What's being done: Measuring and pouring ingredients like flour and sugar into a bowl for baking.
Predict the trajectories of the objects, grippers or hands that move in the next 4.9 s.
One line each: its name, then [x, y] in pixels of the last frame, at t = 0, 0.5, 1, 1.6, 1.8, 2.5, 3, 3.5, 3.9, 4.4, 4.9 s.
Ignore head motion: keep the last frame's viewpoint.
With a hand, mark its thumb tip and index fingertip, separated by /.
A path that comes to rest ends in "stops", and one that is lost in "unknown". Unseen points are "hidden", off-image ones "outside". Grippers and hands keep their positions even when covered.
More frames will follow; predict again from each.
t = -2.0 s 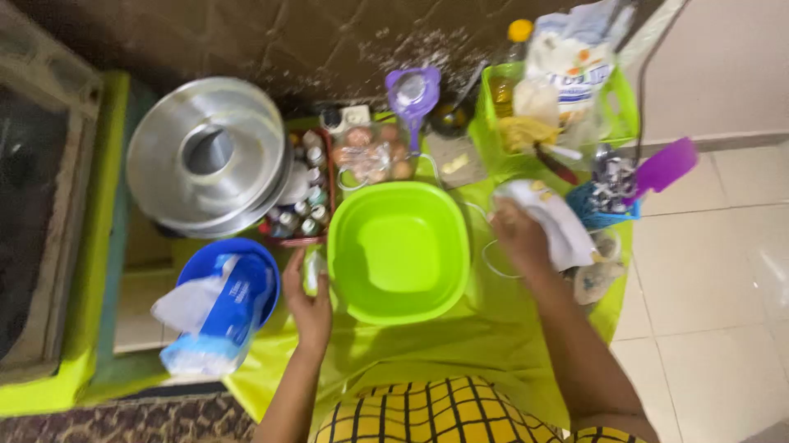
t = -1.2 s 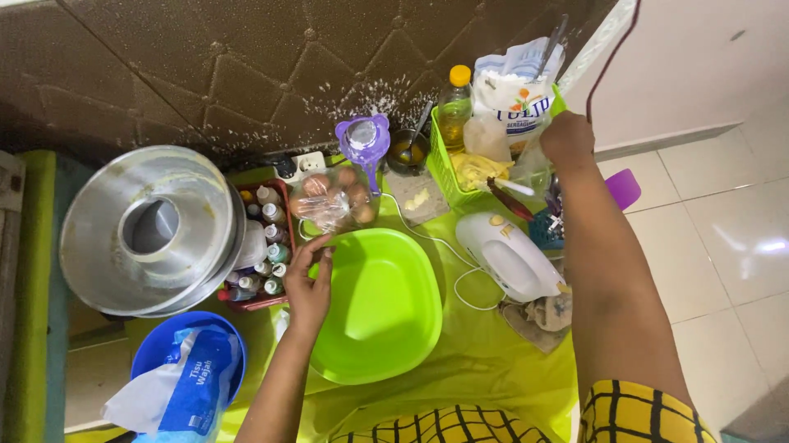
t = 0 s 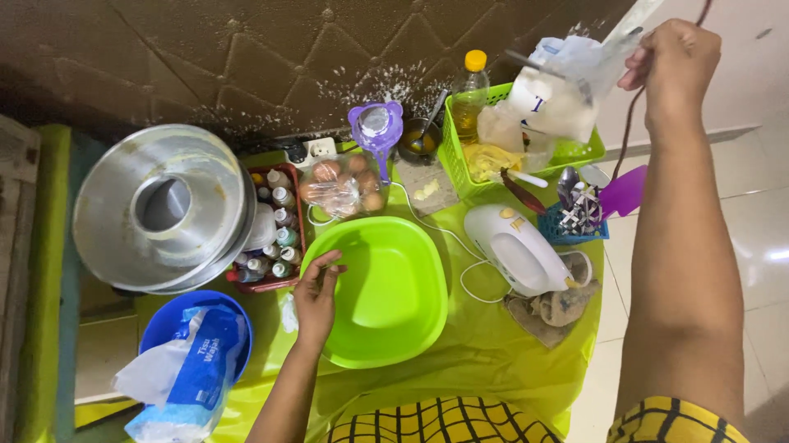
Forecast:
clear plastic bag of sugar: [567, 101] [406, 237] [334, 286] [321, 277] [325, 277] [316, 296] [297, 288] [294, 287] [303, 281] [302, 285] [307, 274]
metal spoon: [542, 69] [452, 185] [352, 313] [353, 297] [361, 298] [315, 322] [290, 321] [283, 326] [292, 321] [291, 320] [304, 311]
purple plastic sieve: [376, 128] [376, 128] [376, 128] [376, 128] [376, 128] [376, 128] [376, 128] [376, 127] [550, 49] [576, 62] [577, 57]
white Tulip flour bag: [565, 64] [533, 96] stops
left hand: [336, 269]/[338, 256] [346, 238]/[405, 251] [319, 266]/[348, 262] [284, 262]/[309, 251] [288, 265]/[315, 249] [306, 289]/[330, 306] [291, 288]/[310, 281] [288, 286]/[307, 281] [298, 285]/[321, 278] stops
right hand: [656, 38]/[641, 47] [479, 130]/[471, 157] [338, 216]/[346, 234] [351, 288]/[355, 283] [352, 302]/[352, 290] [309, 311]/[317, 316] [382, 177]/[394, 178] [386, 166]/[387, 160] [537, 95]/[540, 92] [573, 80]/[562, 79] [585, 76]/[595, 57]

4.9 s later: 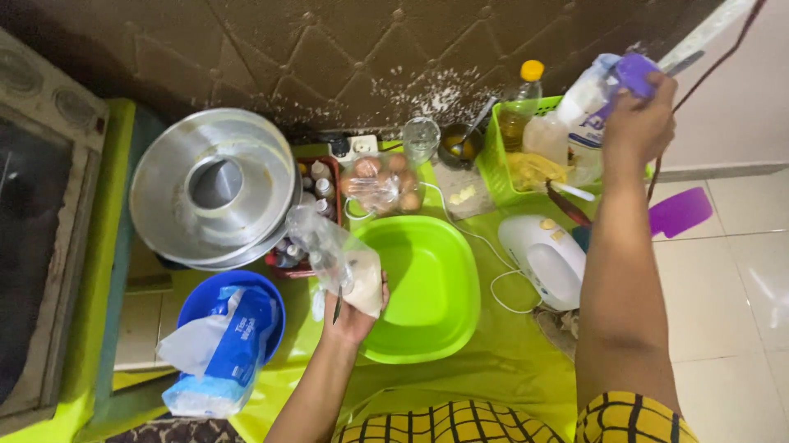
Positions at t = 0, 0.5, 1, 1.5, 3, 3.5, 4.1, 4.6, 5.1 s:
clear plastic bag of sugar: [345, 266] [333, 273] [335, 269] [336, 285] [337, 281] [334, 272] [342, 264] [340, 279] [352, 286]
metal spoon: [339, 302] [327, 317] [330, 317] [329, 333] [331, 329] [325, 320] [339, 314] [341, 331] [360, 329]
purple plastic sieve: [632, 78] [608, 92] stops
clear drinking glass: [420, 138] [413, 135] [445, 174] [498, 240] [524, 186] [653, 55] [741, 36] [530, 206] [486, 250]
left hand: [339, 278]/[358, 268] [323, 279]/[344, 270] [327, 272]/[350, 264] [328, 284]/[350, 278] [331, 284]/[351, 277] [331, 274]/[351, 262] [344, 268]/[356, 256] [331, 280]/[353, 271] [347, 288]/[365, 284]
right hand: [638, 97]/[650, 78] [400, 151]/[433, 122] [430, 197]/[458, 147] [488, 254]/[514, 219] [497, 202]/[552, 152] [655, 66]/[676, 21] [681, 69]/[687, 5] [513, 228]/[549, 177] [470, 264]/[500, 229]

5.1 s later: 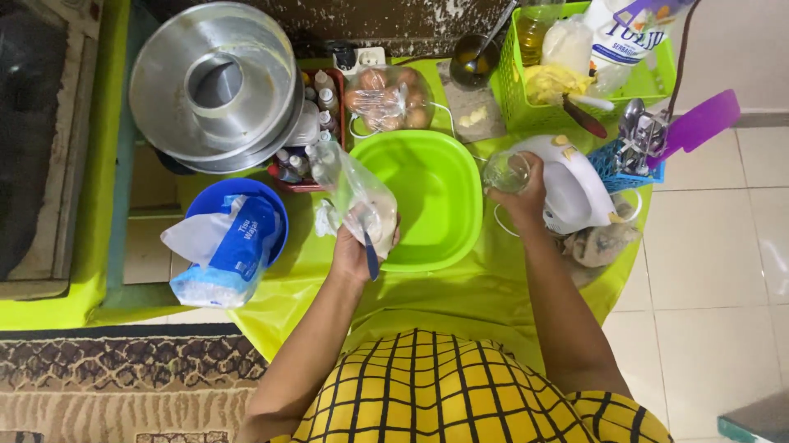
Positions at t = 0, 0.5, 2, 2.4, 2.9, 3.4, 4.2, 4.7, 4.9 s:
clear plastic bag of sugar: [362, 203] [364, 206] [348, 217] [348, 216] [365, 202] [388, 205] [393, 218] [404, 209] [402, 209]
metal spoon: [369, 246] [371, 246] [360, 271] [365, 270] [391, 250] [421, 212] [425, 217] [431, 203] [432, 208]
clear drinking glass: [505, 172] [511, 186] [436, 198] [408, 200] [394, 222] stops
left hand: [357, 204]/[376, 203] [357, 204]/[373, 205] [340, 217]/[360, 213] [333, 215]/[350, 212] [353, 200]/[356, 192] [348, 200]/[364, 192] [348, 211]/[369, 189] [357, 204]/[377, 188] [357, 201]/[377, 187]
right hand: [487, 190]/[522, 154] [493, 205]/[527, 166] [425, 225]/[443, 168] [406, 223]/[412, 174] [392, 261]/[375, 243] [459, 212]/[445, 207] [457, 210]/[451, 211] [460, 197]/[453, 195] [456, 206]/[449, 201]

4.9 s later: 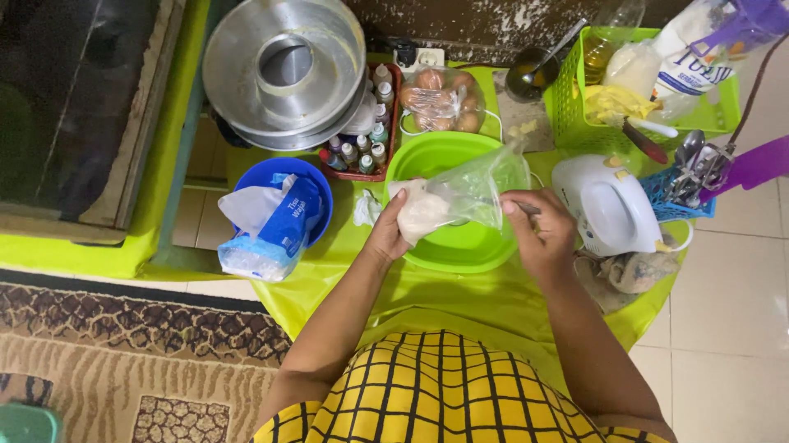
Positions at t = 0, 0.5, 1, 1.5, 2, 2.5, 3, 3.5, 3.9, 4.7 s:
clear plastic bag of sugar: [444, 202] [438, 202] [434, 191] [410, 188] [388, 177] [413, 192] [426, 197] [437, 201] [435, 200] [405, 185]
metal spoon: [487, 201] [491, 199] [497, 171] [525, 163] [489, 197] [514, 178] [518, 202] [464, 203] [491, 179] [549, 164]
left hand: [401, 187]/[420, 178] [397, 183]/[420, 184] [387, 175]/[416, 178] [366, 180]/[395, 178] [349, 173]/[378, 172] [377, 176]/[402, 176] [390, 185]/[406, 172] [398, 180]/[415, 170] [393, 175]/[425, 182] [367, 179]/[402, 171]
right hand: [512, 201]/[505, 195] [516, 192]/[510, 186] [540, 165]/[539, 156] [575, 159]/[571, 153] [518, 200]/[513, 195] [550, 187]/[544, 188] [556, 201]/[545, 203] [495, 209]/[489, 199] [536, 168]/[531, 166] [609, 161]/[616, 153]

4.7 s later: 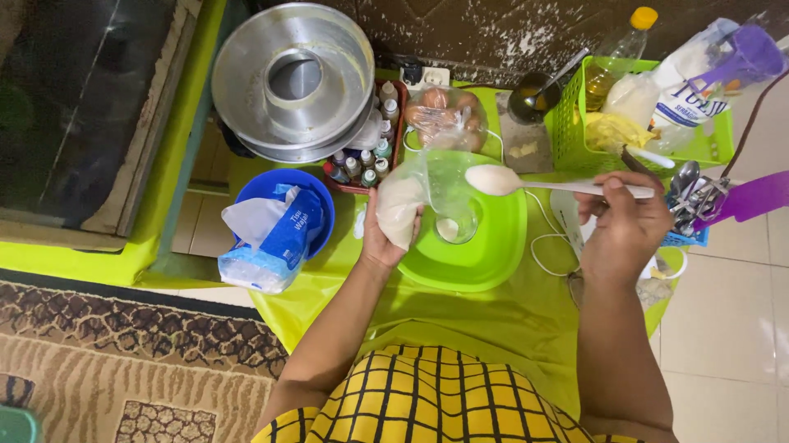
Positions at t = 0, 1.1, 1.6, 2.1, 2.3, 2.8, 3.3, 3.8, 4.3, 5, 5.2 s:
clear plastic bag of sugar: [409, 198] [442, 214] [439, 214] [436, 211] [426, 209] [412, 203] [431, 208] [443, 217] [445, 218] [436, 210] [430, 208]
metal spoon: [555, 186] [478, 215] [495, 203] [518, 195] [540, 188] [500, 221] [542, 216] [488, 204] [479, 217] [512, 190] [522, 185]
left hand: [372, 190]/[407, 184] [403, 188]/[427, 189] [401, 187]/[432, 195] [393, 190]/[425, 199] [384, 188]/[418, 194] [366, 182]/[400, 185] [388, 186]/[420, 191] [395, 187]/[429, 189] [403, 191]/[431, 195] [399, 186]/[434, 197] [394, 188]/[429, 197]
right hand: [614, 186]/[621, 179] [504, 211]/[493, 205] [539, 197]/[536, 193] [565, 188]/[565, 187] [594, 180]/[592, 177] [531, 222]/[528, 221] [585, 221]/[581, 219] [519, 202]/[512, 201] [513, 203]/[503, 200] [554, 178]/[552, 177] [566, 173]/[564, 171]

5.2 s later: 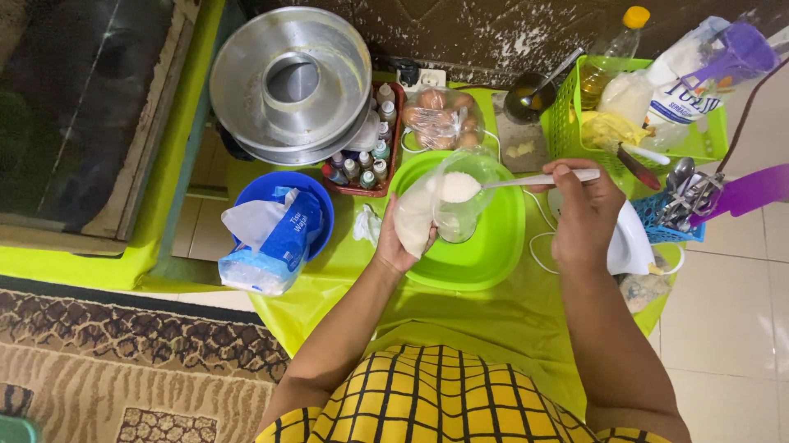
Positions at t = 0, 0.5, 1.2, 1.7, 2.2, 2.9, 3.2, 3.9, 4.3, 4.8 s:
clear plastic bag of sugar: [427, 208] [410, 195] [424, 204] [440, 217] [435, 213] [425, 208] [412, 192] [438, 215] [442, 218] [435, 212]
metal spoon: [518, 182] [562, 183] [557, 207] [472, 219] [511, 190] [549, 171] [566, 194] [495, 204] [480, 218] [510, 185]
left hand: [391, 189]/[426, 197] [376, 188]/[409, 186] [379, 183]/[413, 186] [397, 188]/[425, 191] [401, 192]/[434, 203] [391, 197]/[427, 196] [378, 192]/[410, 186] [400, 188]/[429, 191] [401, 188]/[428, 194] [401, 191]/[435, 201]
right hand: [560, 169]/[558, 167] [621, 177]/[621, 168] [604, 231]/[592, 224] [499, 212]/[493, 209] [557, 182]/[555, 182] [606, 168]/[611, 160] [614, 189]/[620, 185] [520, 205]/[515, 204] [506, 203]/[496, 208] [555, 174]/[555, 171]

